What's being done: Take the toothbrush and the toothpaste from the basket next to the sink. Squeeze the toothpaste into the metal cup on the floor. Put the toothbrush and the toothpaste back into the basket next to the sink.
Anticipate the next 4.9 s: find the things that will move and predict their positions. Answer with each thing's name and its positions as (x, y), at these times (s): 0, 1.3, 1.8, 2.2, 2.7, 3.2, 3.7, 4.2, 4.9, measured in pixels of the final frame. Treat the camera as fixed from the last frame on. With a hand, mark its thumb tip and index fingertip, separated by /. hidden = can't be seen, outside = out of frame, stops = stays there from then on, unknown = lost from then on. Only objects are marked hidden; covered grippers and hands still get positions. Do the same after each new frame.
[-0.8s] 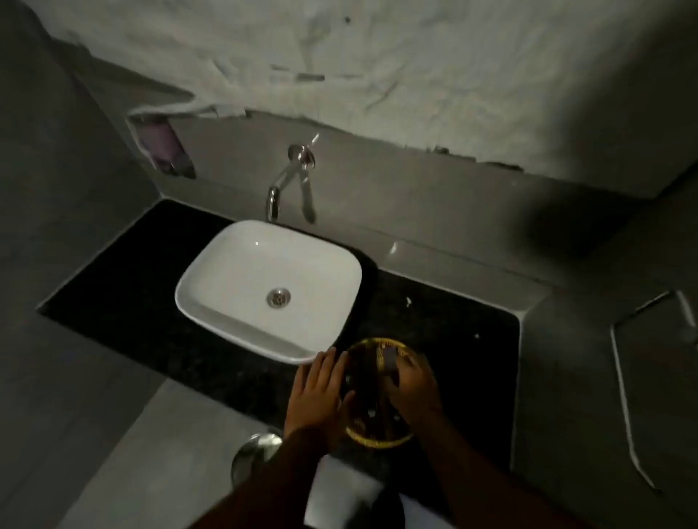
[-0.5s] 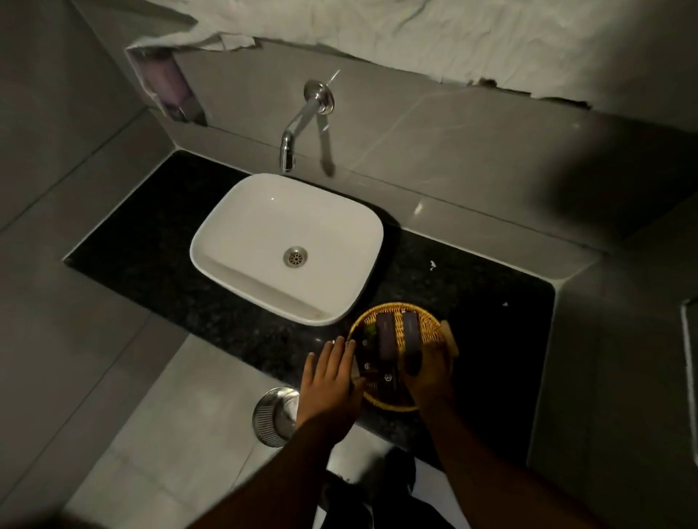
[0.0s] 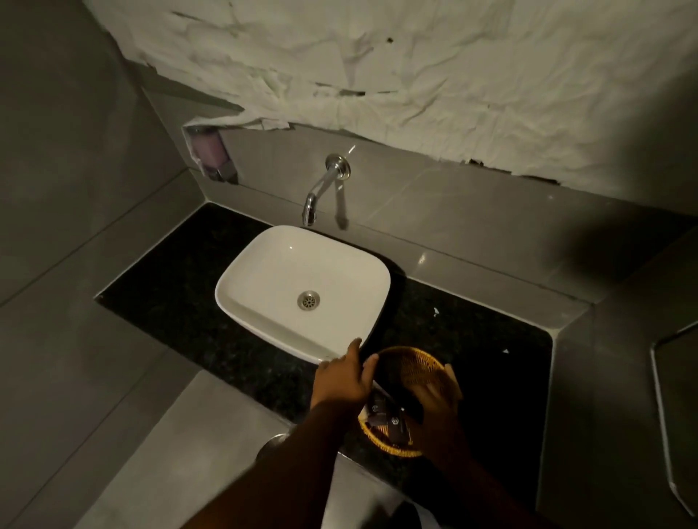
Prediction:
small dark cardboard box: (387, 395) (380, 356) (323, 352) (315, 342) (273, 393) (224, 474) (253, 464) (253, 464) hidden
white toothbrush: hidden hidden hidden hidden (377, 391) (358, 427) (333, 455) (355, 418) (412, 399)
small blue and white toothpaste tube: hidden hidden hidden hidden hidden (374, 422) (347, 446) (376, 410) (446, 371)
left hand: (373, 356)/(360, 343) (386, 372)/(377, 350) (365, 378)/(354, 359) (367, 379)/(353, 354) (281, 408)/(265, 396) (234, 472)/(224, 473) (234, 488)/(215, 486) (334, 383)/(340, 390) (396, 400)/(398, 412)
right hand: (401, 402)/(405, 403) (397, 327)/(385, 341) unknown

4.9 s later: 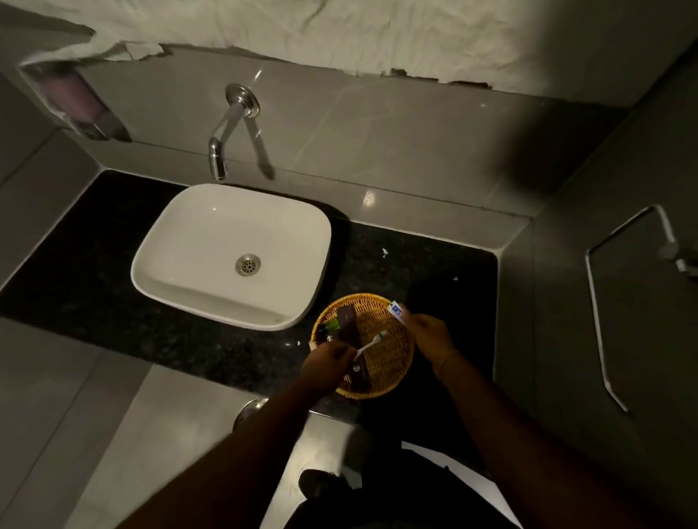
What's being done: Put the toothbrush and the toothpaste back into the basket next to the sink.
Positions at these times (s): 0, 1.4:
small blue and white toothpaste tube: (398, 312) (389, 343)
left hand: (351, 350)/(355, 361) (374, 342)/(373, 346)
right hand: (405, 311)/(397, 324) (394, 347)/(397, 346)

